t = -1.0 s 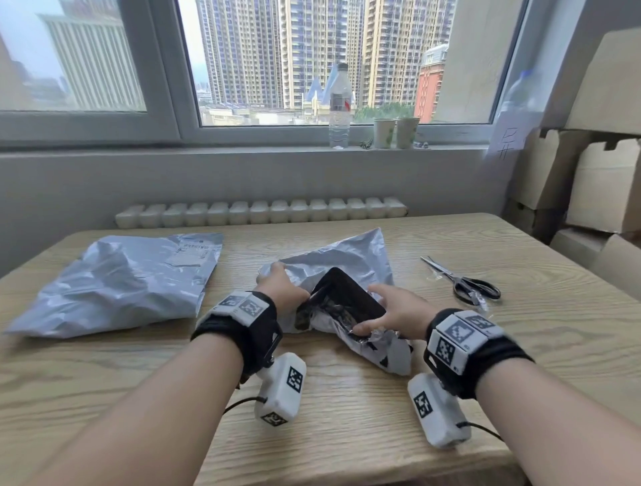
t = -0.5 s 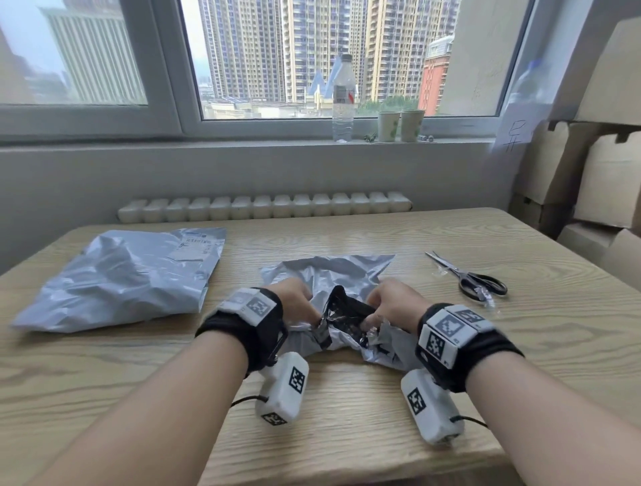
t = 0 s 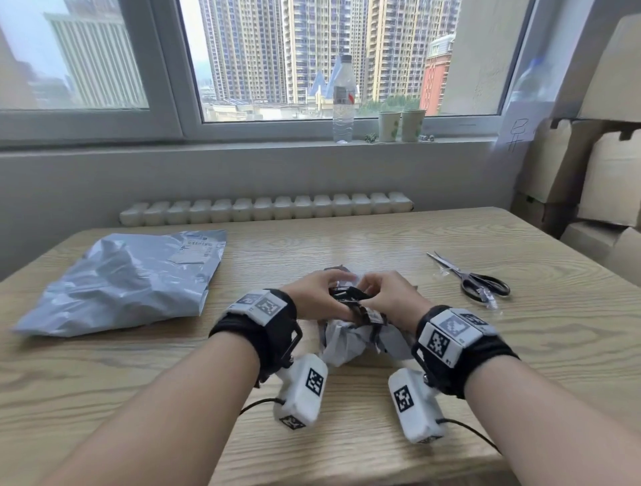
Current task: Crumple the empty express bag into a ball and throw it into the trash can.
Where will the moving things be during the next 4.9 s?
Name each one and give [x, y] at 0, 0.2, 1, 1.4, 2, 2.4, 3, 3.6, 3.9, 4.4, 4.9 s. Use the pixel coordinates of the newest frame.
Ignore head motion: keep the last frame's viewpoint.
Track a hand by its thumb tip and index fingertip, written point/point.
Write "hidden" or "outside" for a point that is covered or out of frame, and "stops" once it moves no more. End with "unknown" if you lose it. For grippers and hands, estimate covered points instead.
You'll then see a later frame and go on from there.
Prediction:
empty grey express bag with black lining: [353, 317] [364, 312] [364, 306] [361, 288] [362, 279] [348, 279] [347, 279] [346, 283] [354, 287] [357, 285] [340, 282]
clear plastic scrap: [487, 297] [487, 297] [449, 273] [361, 276] hidden hidden hidden hidden hidden hidden hidden
left hand: [359, 319]/[356, 278] [353, 307]/[356, 299] [340, 302]/[341, 280] [358, 290]/[360, 248] [344, 273]/[342, 239] [316, 272]/[328, 257] [318, 271]/[340, 264] [331, 275]/[339, 270] [341, 269]/[355, 266] [364, 272]/[361, 283] [321, 275]/[333, 270]
right hand: [356, 308]/[356, 300] [365, 300]/[367, 289] [455, 278]/[453, 280] [366, 267]/[358, 269] [370, 271]/[373, 266] [394, 248]/[394, 246] [380, 260]/[362, 248] [344, 274]/[351, 249] [352, 276]/[351, 266] [364, 265]/[360, 259] [359, 258]/[347, 237]

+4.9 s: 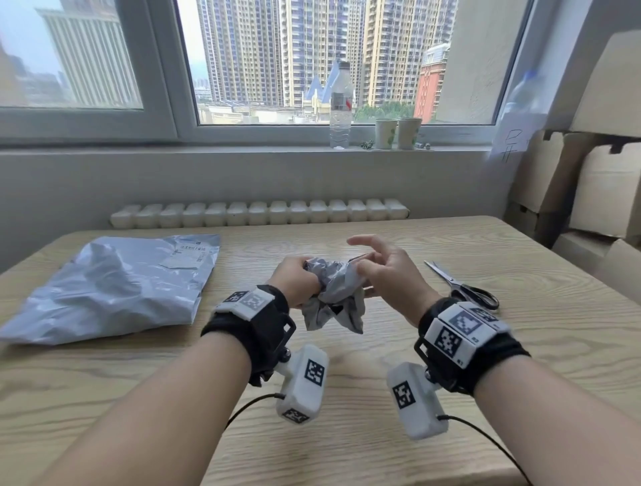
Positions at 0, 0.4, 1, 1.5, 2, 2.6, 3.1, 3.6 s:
empty grey express bag with black lining: [335, 292] [334, 294] [372, 283] [443, 287] [506, 293] outside outside outside
left hand: [316, 284]/[329, 279] [314, 281]/[328, 264] [360, 253]/[364, 261] [448, 267]/[455, 285] [505, 302]/[504, 293] outside outside outside
right hand: [356, 267]/[343, 246] [347, 283]/[344, 268] [360, 298]/[369, 284] [429, 298]/[447, 284] [505, 293]/[503, 288] outside outside outside

